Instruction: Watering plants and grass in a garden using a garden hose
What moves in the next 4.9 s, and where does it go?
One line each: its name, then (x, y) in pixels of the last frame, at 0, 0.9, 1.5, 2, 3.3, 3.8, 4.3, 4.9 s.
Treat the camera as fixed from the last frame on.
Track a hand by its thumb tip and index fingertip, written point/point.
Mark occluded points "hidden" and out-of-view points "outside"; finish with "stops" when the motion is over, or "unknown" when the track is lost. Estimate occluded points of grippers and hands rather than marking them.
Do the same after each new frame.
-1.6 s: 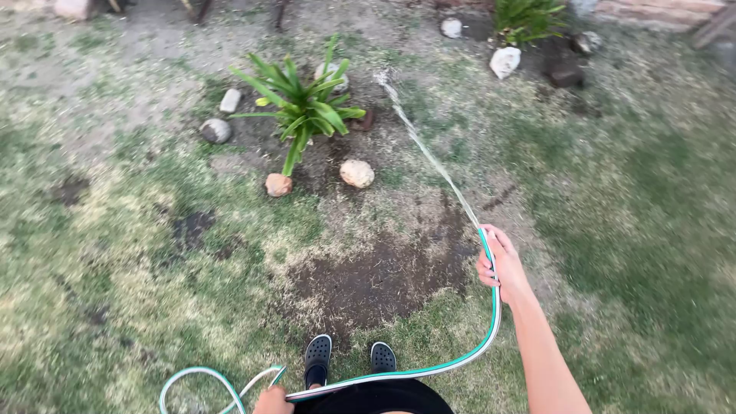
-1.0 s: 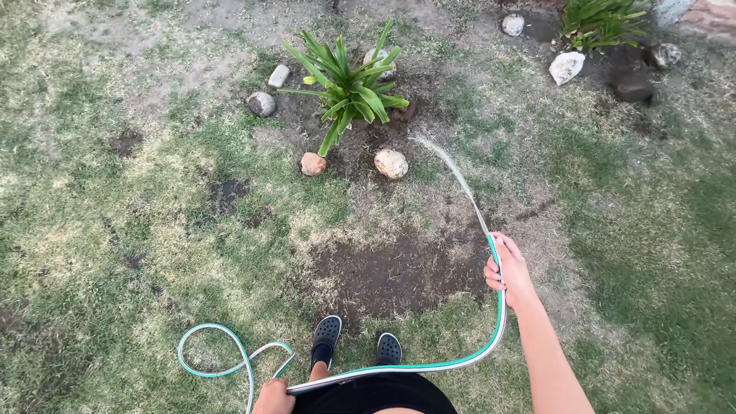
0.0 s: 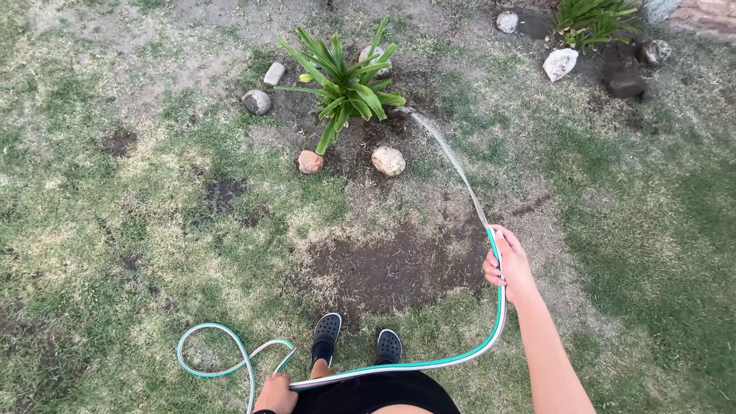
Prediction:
green and white garden hose: (435, 365) (434, 364) (432, 362) (433, 364) (438, 399) outside outside outside
left hand: (286, 390)/(291, 388) (287, 392)/(291, 389) (288, 393)/(291, 389) (293, 393)/(290, 395) outside outside outside outside
right hand: (496, 235)/(486, 226) (493, 239)/(484, 233) (485, 238)/(478, 232) (493, 233)/(486, 232) (471, 323)/(463, 320) (449, 339)/(440, 331) (434, 408)/(424, 395) (447, 395)/(438, 386)

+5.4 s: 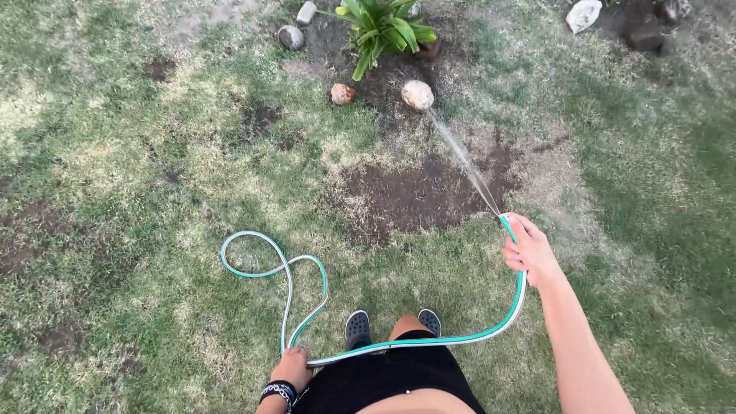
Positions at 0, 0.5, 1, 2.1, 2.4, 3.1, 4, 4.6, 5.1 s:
green and white garden hose: (446, 342) (448, 341) (449, 343) (442, 350) (442, 352) (438, 353) (430, 350) stops
left hand: (310, 365)/(308, 357) (309, 367)/(310, 360) (309, 366)/(309, 361) (306, 371)/(306, 367) (304, 371)/(305, 365) (300, 374)/(300, 373) (298, 377)/(296, 373) stops
right hand: (510, 220)/(502, 218) (515, 223)/(504, 218) (516, 226)/(505, 223) (513, 252)/(507, 253) (513, 253)/(506, 253) (497, 244)/(496, 251) (490, 239)/(479, 236) (493, 234)/(483, 231) (494, 233)/(484, 230)

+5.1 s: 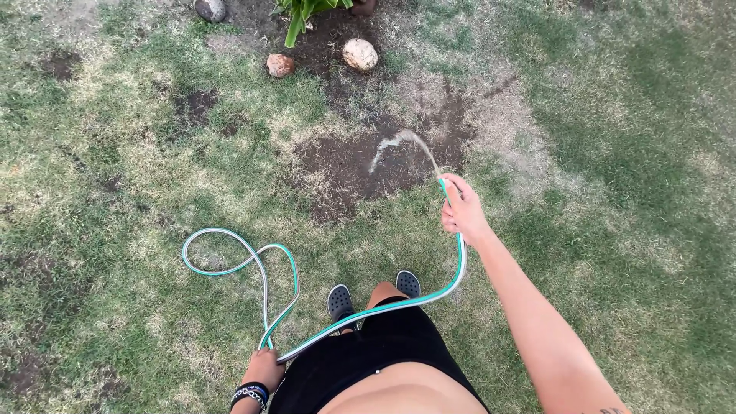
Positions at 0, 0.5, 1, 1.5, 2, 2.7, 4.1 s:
green and white garden hose: (403, 305) (404, 307) (408, 319) (406, 336) (404, 329) (399, 312) (397, 312)
left hand: (282, 363)/(280, 361) (283, 365)/(280, 361) (286, 376)/(281, 378) (286, 402)/(280, 399) (285, 394)/(279, 393) (286, 386)/(282, 384) (283, 384)/(280, 383)
right hand: (445, 183)/(435, 183) (444, 208)/(436, 210) (443, 228)/(434, 230) (435, 249)/(424, 248) (427, 245)/(416, 243) (424, 230)/(415, 229) (415, 248)/(409, 249)

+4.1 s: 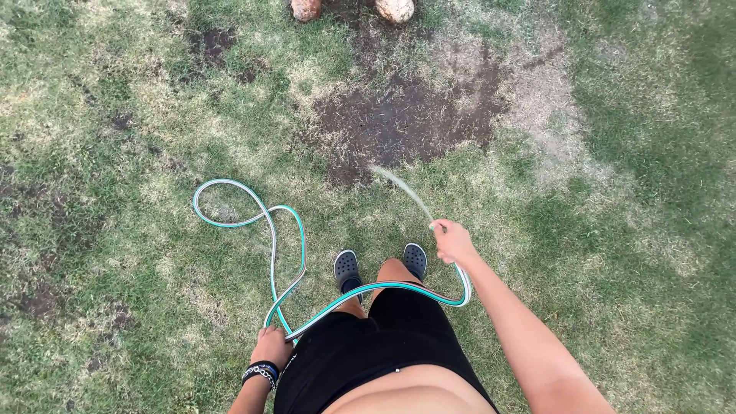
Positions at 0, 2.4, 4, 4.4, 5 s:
green and white garden hose: (408, 286) outside outside outside outside
right hand: (436, 226)/(428, 226) outside outside outside outside/(619, 403)

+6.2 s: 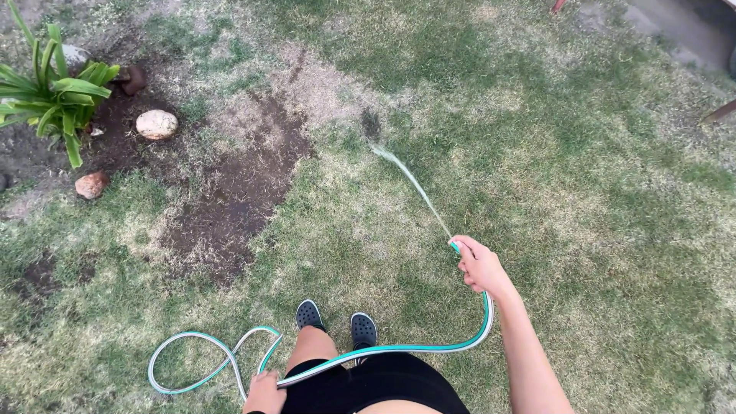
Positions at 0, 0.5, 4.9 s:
green and white garden hose: (420, 348) (420, 348) outside
left hand: (280, 387)/(279, 385) (279, 386)/(281, 385) outside
right hand: (461, 246)/(448, 240) (458, 247)/(445, 240) outside

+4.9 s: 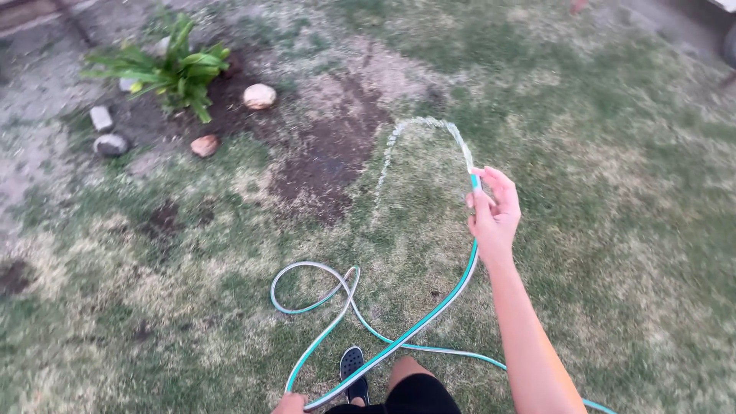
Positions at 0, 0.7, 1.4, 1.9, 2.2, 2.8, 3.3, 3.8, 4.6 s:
green and white garden hose: (405, 338) (426, 337) (454, 328) (458, 342) (459, 345) (459, 341) (455, 333) (455, 334) (458, 350)
left hand: (314, 413)/(309, 413) outside outside outside outside outside stops
right hand: (476, 192)/(482, 173) (458, 194)/(458, 181) (498, 185)/(503, 174) (506, 200)/(508, 190) (507, 203)/(508, 194) (506, 201)/(506, 190) (498, 188)/(498, 177) (492, 190)/(492, 178) (490, 208)/(489, 197)

